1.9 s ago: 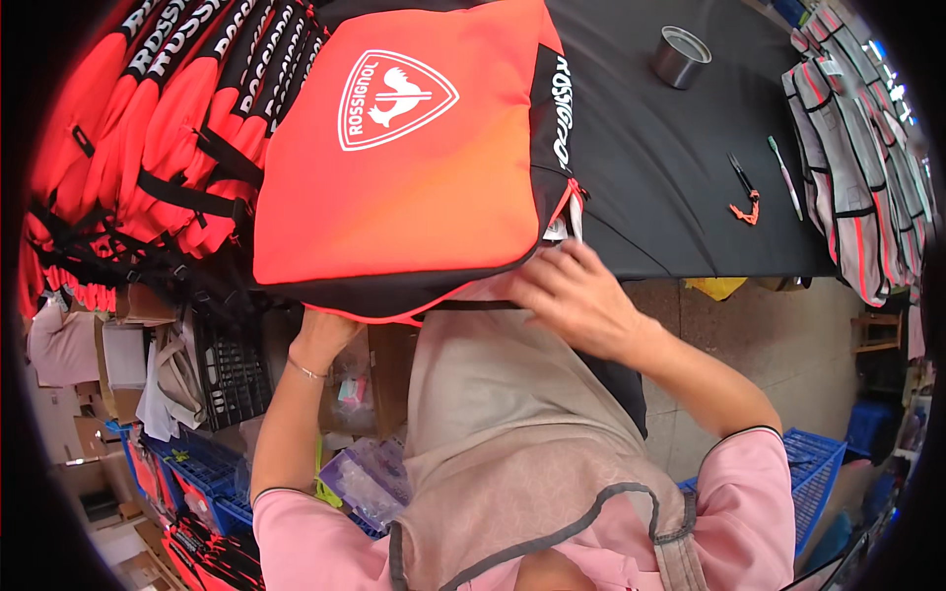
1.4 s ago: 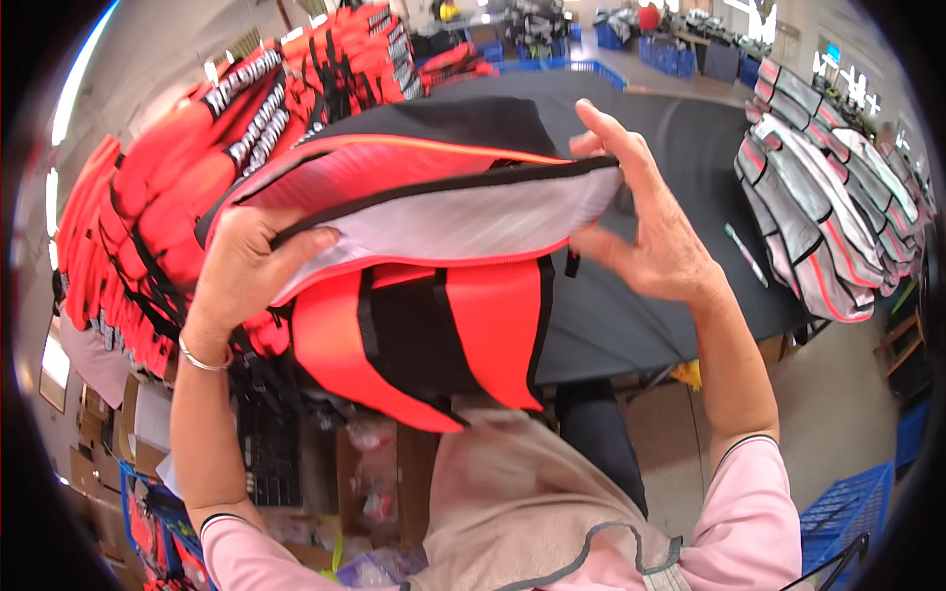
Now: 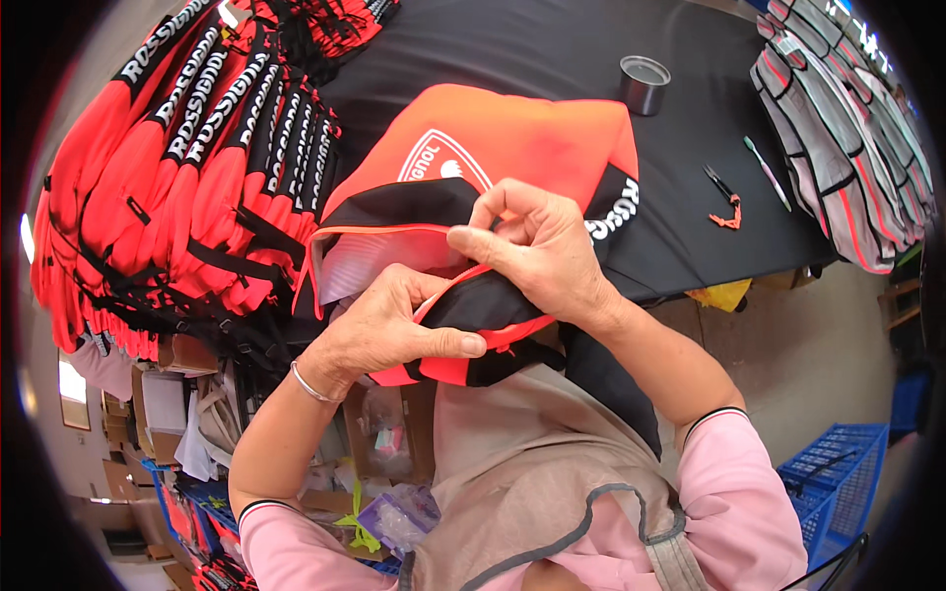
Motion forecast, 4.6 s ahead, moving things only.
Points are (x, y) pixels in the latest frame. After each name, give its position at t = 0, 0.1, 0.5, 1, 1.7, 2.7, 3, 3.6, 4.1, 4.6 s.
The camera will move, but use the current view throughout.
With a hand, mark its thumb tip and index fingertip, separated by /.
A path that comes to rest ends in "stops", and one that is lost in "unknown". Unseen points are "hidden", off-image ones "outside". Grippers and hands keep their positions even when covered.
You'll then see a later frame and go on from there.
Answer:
red and black backpack: (480, 222) (487, 224) (458, 235) (418, 247) (354, 118) (469, 208) (405, 208) (436, 251) (437, 258) (324, 132)
left hand: (487, 348)/(490, 324) (501, 346)/(499, 333) (467, 352)/(465, 313) (389, 282)/(384, 312) (243, 160)/(226, 129) (423, 292)/(435, 248) (215, 255)/(222, 245) (481, 315)/(463, 197) (459, 358)/(442, 311) unknown
right hand: (461, 238)/(477, 239) (468, 238)/(485, 238) (493, 191)/(511, 193) (540, 120)/(554, 154) (432, 145)/(545, 117) (513, 152)/(522, 115) (578, 76)/(610, 105) (365, 197)/(378, 184) (416, 198)/(411, 179) unknown

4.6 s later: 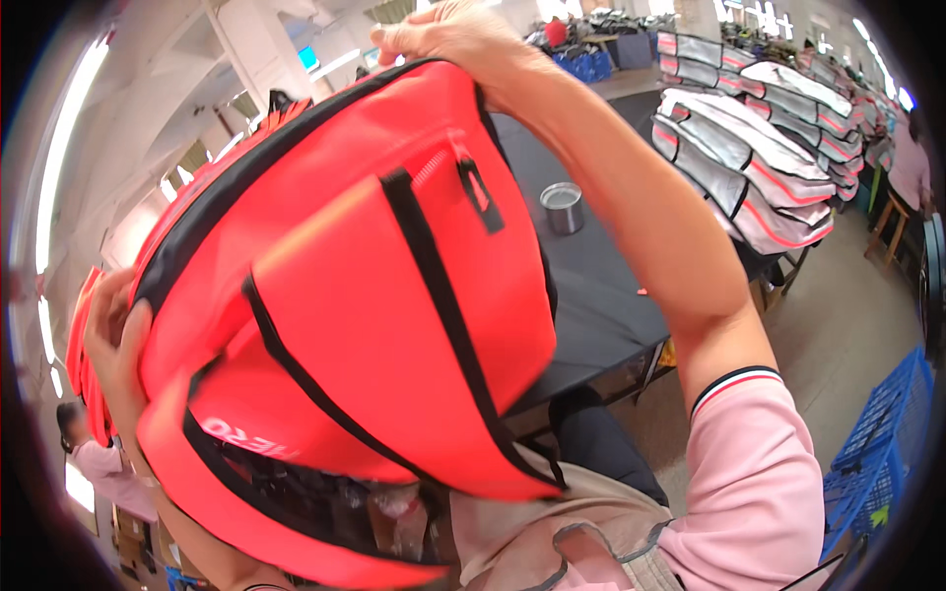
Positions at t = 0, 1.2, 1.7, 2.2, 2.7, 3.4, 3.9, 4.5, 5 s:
red and black backpack: (355, 295) (519, 390) (514, 400) (500, 402) (447, 389) (490, 397) (506, 403) stops
black thread snips with orange cord: (647, 261) (647, 261) (647, 261) (647, 261) (647, 261) (647, 261) (647, 261) (665, 261) (499, 297)
left hand: (140, 307)/(136, 269) (408, 218)/(401, 237) (406, 304)/(398, 294) (426, 372)/(396, 373) (358, 384)/(379, 381) (423, 368)/(422, 344) (422, 365)/(412, 341) (524, 342)/(494, 307) (486, 340)/(478, 327)
right hand: (366, 41)/(377, 63) (469, 212)/(490, 215) (489, 264)/(490, 261) (434, 325)/(445, 301) (395, 298)/(409, 297) (463, 342)/(451, 316) (527, 329)/(516, 302) (670, 266)/(670, 255) (503, 316)/(518, 299)

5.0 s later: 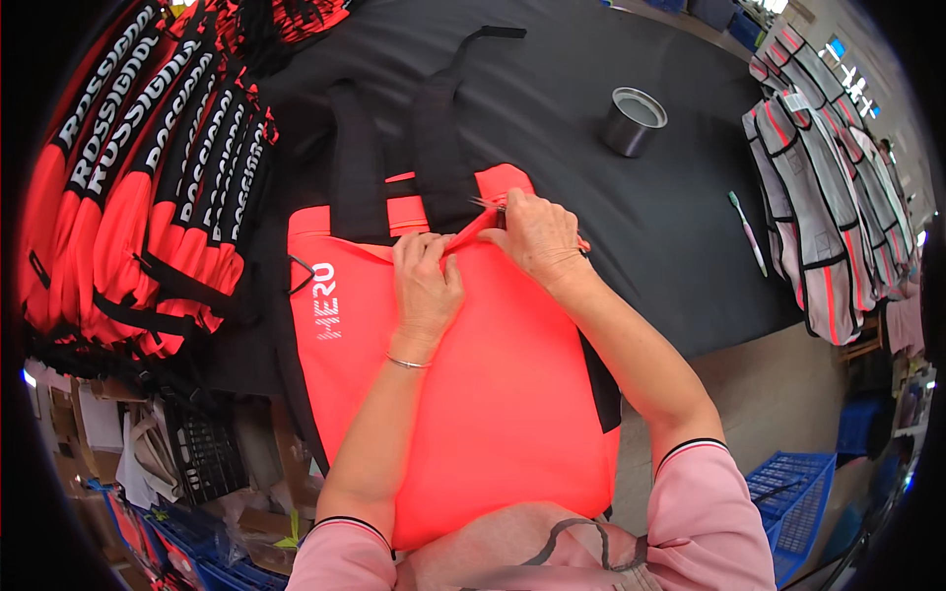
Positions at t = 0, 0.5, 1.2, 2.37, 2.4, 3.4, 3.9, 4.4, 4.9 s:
black thread snips with orange cord: (494, 207) (570, 189) (544, 248) (543, 170) (540, 170) (507, 218) (520, 160) (529, 174) (519, 186)
left hand: (451, 257)/(446, 235) (477, 269)/(476, 241) (469, 246)/(461, 232) (484, 239)/(483, 216) (486, 238)/(487, 216) (479, 235)/(479, 231) (595, 417)/(596, 409) (426, 190)/(429, 175) (396, 260)/(390, 252)
right hand: (488, 232)/(518, 215) (573, 201)/(581, 199) (535, 248)/(528, 236) (545, 192)/(537, 168) (549, 181)/(542, 156) (510, 219)/(520, 210) (503, 165)/(514, 165) (511, 174)/(519, 181) (504, 184)/(512, 185)

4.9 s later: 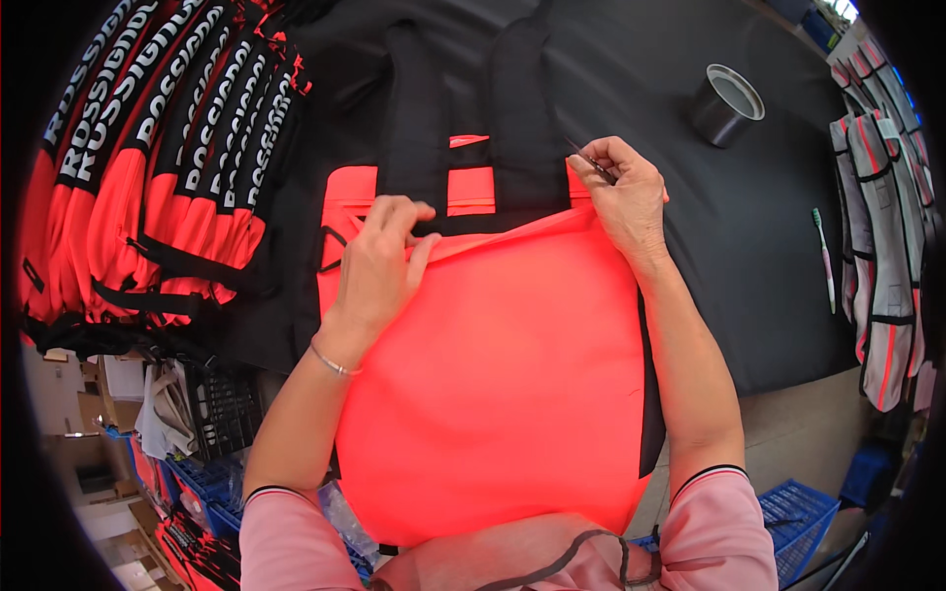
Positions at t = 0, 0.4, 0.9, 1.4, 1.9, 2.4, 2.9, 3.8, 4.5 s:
black thread snips with orange cord: (594, 165) (588, 171) (569, 178) (462, 206) (502, 179) (574, 185) (523, 196) (537, 131) (453, 168)
left hand: (436, 236)/(430, 226) (451, 219)/(444, 214) (430, 215)/(422, 216) (425, 215)/(420, 216) (502, 319)/(488, 315) (502, 206)/(501, 196) (482, 205)/(474, 206) (560, 493)/(558, 487) (374, 226)/(374, 197)
right hand: (576, 159)/(584, 162) (577, 169)/(584, 166) (564, 181)/(571, 166) (468, 211)/(480, 194) (505, 184)/(519, 169) (572, 187)/(574, 166) (529, 201)/(547, 185) (517, 147)/(535, 131) (442, 176)/(456, 178)

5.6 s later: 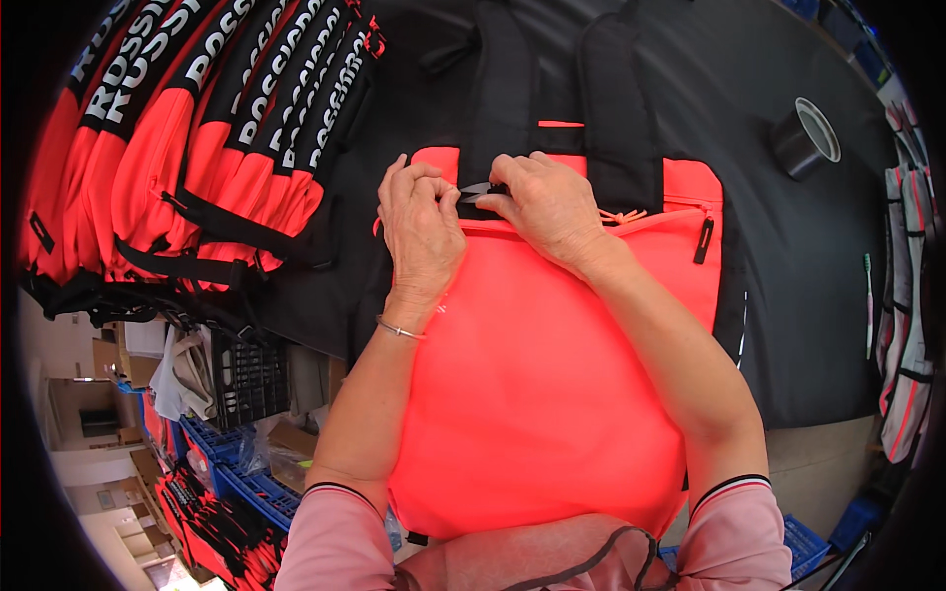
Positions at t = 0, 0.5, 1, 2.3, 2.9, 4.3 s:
black thread snips with orange cord: (485, 191) (516, 142) (456, 97) (549, 132) (567, 111) (573, 143)
left hand: (449, 194)/(444, 191) (477, 237)/(470, 245) (553, 290)/(519, 291) (506, 96)/(504, 104) (478, 81)/(497, 96) (431, 222)/(457, 190)
right hand: (486, 201)/(507, 182) (513, 158)/(533, 147) (461, 111)/(475, 100) (550, 141)/(571, 134) (564, 119)/(569, 113) (553, 149)/(554, 161)

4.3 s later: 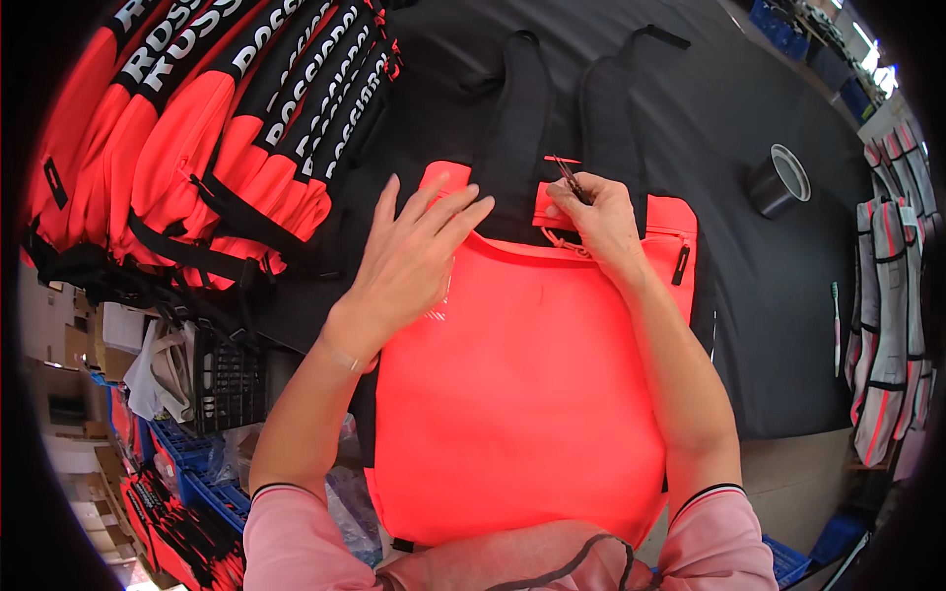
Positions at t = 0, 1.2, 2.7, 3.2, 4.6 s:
red and black backpack: (529, 355) (522, 346) (501, 360) (498, 384) (519, 425)
black thread snips with orange cord: (571, 180) (499, 194) (437, 205) (504, 218) (568, 175)
left hand: (441, 242)/(468, 215) (445, 203)/(442, 196) (406, 297)/(387, 268) (418, 343)/(395, 295) (438, 480)/(393, 446)
right hand: (553, 185)/(552, 195) (499, 199)/(514, 195) (419, 207)/(458, 213) (475, 234)/(491, 252) (537, 181)/(549, 203)

